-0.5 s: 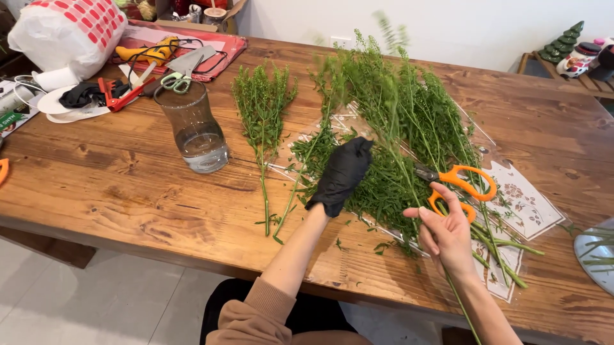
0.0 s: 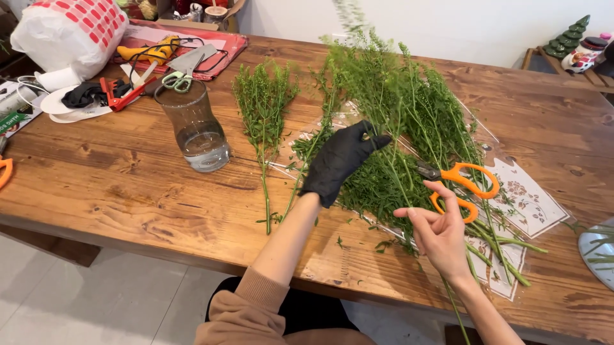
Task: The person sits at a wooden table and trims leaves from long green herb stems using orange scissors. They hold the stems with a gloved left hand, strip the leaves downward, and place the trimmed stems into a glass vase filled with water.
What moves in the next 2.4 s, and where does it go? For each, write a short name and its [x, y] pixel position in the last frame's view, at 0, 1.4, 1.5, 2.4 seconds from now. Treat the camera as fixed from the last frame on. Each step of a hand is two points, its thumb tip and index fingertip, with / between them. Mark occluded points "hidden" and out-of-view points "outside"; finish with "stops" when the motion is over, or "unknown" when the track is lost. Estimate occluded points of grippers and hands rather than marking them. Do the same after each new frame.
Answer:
long leafy green herb stem: [394, 171] [397, 168] [395, 171] [378, 166]
left hand: [388, 137]/[373, 135] [351, 127]/[356, 125] [378, 148]/[373, 136] [330, 101]/[323, 98]
right hand: [412, 212]/[425, 183] [412, 209]/[429, 181] [410, 207]/[426, 180] [391, 212]/[404, 188]

